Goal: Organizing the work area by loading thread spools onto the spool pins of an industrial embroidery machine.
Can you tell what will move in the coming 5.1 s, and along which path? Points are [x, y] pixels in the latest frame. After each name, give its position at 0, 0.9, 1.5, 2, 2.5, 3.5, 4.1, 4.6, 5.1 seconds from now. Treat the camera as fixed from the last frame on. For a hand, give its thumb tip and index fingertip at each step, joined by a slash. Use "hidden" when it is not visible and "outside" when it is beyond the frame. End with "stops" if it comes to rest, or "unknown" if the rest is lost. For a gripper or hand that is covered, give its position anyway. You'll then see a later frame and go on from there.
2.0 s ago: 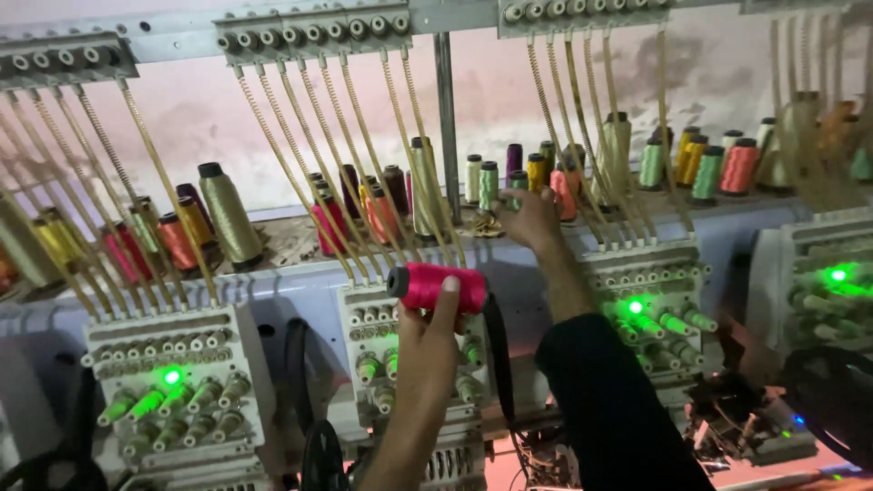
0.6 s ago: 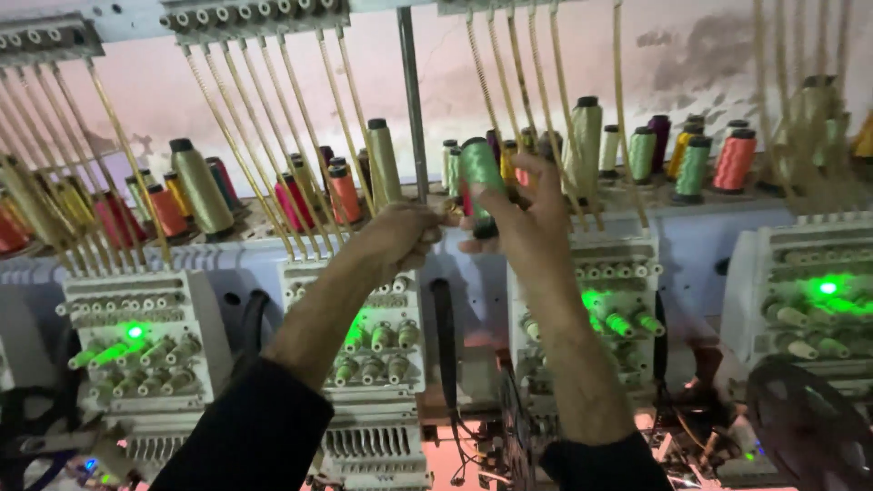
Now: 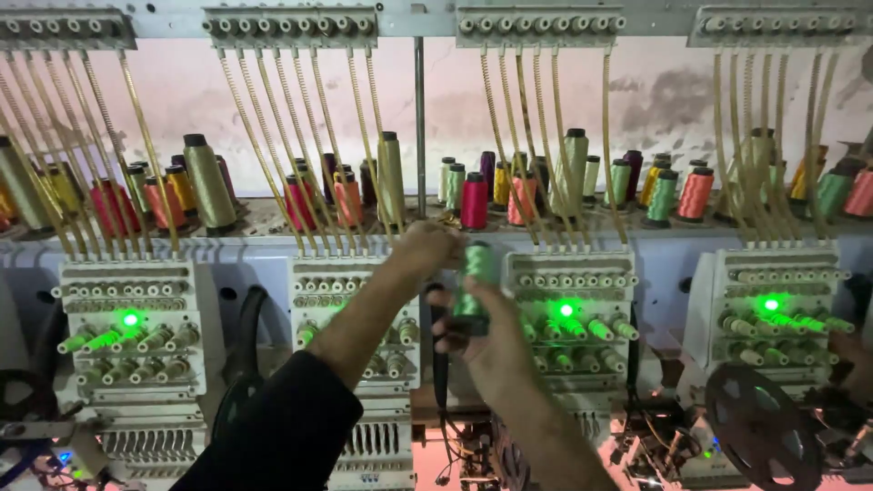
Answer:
green thread spool: [475, 284] [555, 125] [442, 166] [563, 255] [588, 412] hidden hidden hidden hidden
left hand: [457, 237]/[466, 252] [419, 164]/[422, 175] [450, 144]/[452, 142] [390, 152]/[395, 157] [365, 158]/[370, 161] [391, 239]/[387, 258] [488, 151]/[484, 163] [513, 210]/[498, 229] [476, 369]/[463, 398]
right hand: [469, 281]/[457, 271] [565, 149]/[615, 109] [458, 202]/[450, 134] [583, 210]/[580, 207] [502, 351]/[513, 310] [493, 433]/[482, 417] [416, 447]/[415, 457] [480, 394]/[458, 466] [466, 395]/[473, 459]

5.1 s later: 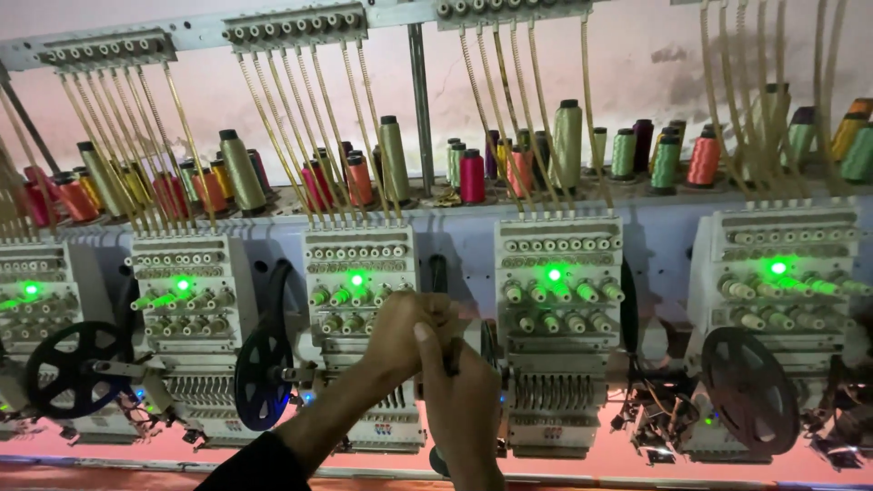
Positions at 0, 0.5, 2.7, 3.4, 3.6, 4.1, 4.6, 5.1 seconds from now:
crimson thread spool: hidden hidden outside [682, 390] [644, 381] [657, 206] [596, 150] [547, 162]
left hand: [448, 319]/[432, 341] [442, 349]/[432, 340] outside/[557, 441] [558, 441]/[552, 473] [660, 361]/[641, 409] [613, 179]/[645, 202] [601, 144]/[590, 188] [587, 191]/[572, 199]
right hand: [421, 330]/[428, 385] [391, 360]/[406, 394] [527, 469]/[534, 438] [697, 374]/[608, 362] [608, 380]/[606, 349] [641, 386]/[644, 421] [663, 464]/[654, 487] [657, 182]/[651, 170]

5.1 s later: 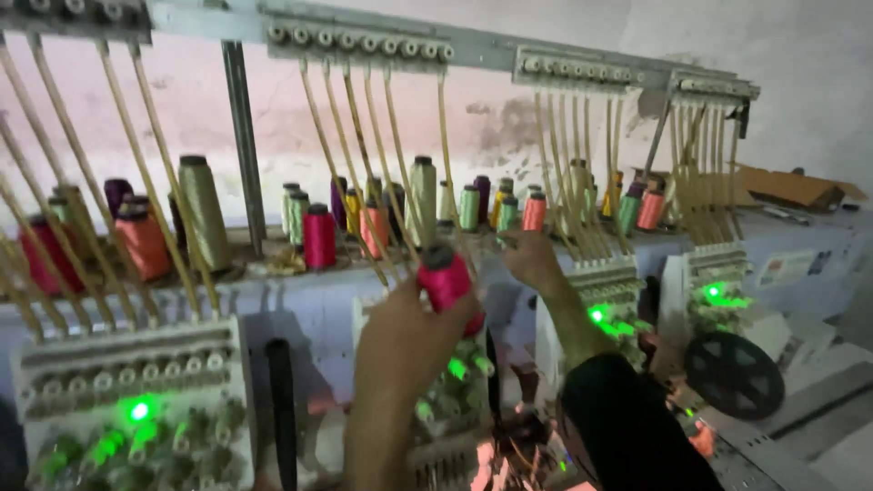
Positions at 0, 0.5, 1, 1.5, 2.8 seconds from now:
crimson thread spool: [449, 289] [452, 315] [491, 214] [506, 226] [506, 226]
green thread spool: [507, 218] [517, 168] [628, 244] [640, 290] [602, 181]
left hand: [477, 298]/[454, 299] [479, 319]/[455, 320] [525, 219]/[485, 218] [477, 254]/[476, 248] [530, 210]/[523, 220]
right hand: [503, 248]/[496, 235] [489, 196]/[496, 169] [614, 267]/[622, 241] [639, 298]/[608, 273] [580, 175]/[600, 153]

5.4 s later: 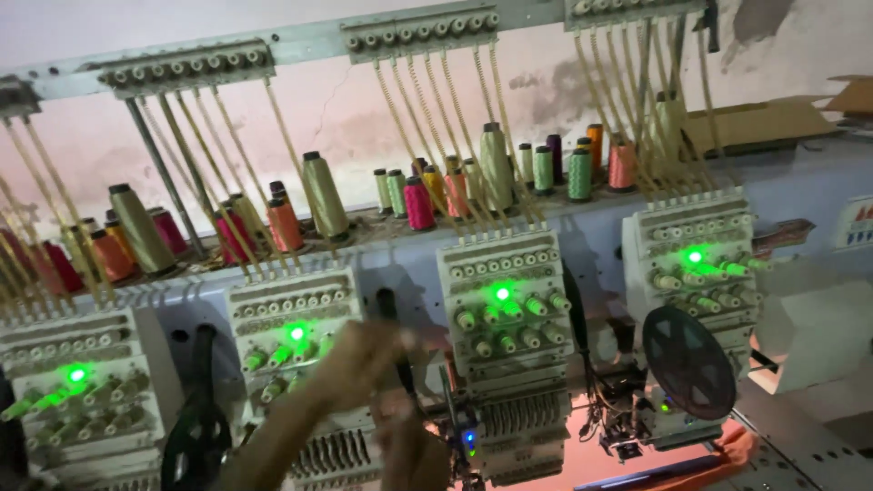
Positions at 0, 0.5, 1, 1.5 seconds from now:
left hand: [409, 327]/[388, 348] [397, 343]/[390, 369] [406, 379]/[415, 368] outside/[353, 462]
right hand: [399, 414]/[388, 427] [386, 368]/[393, 418] [388, 403]/[385, 452] [357, 458]/[346, 481]

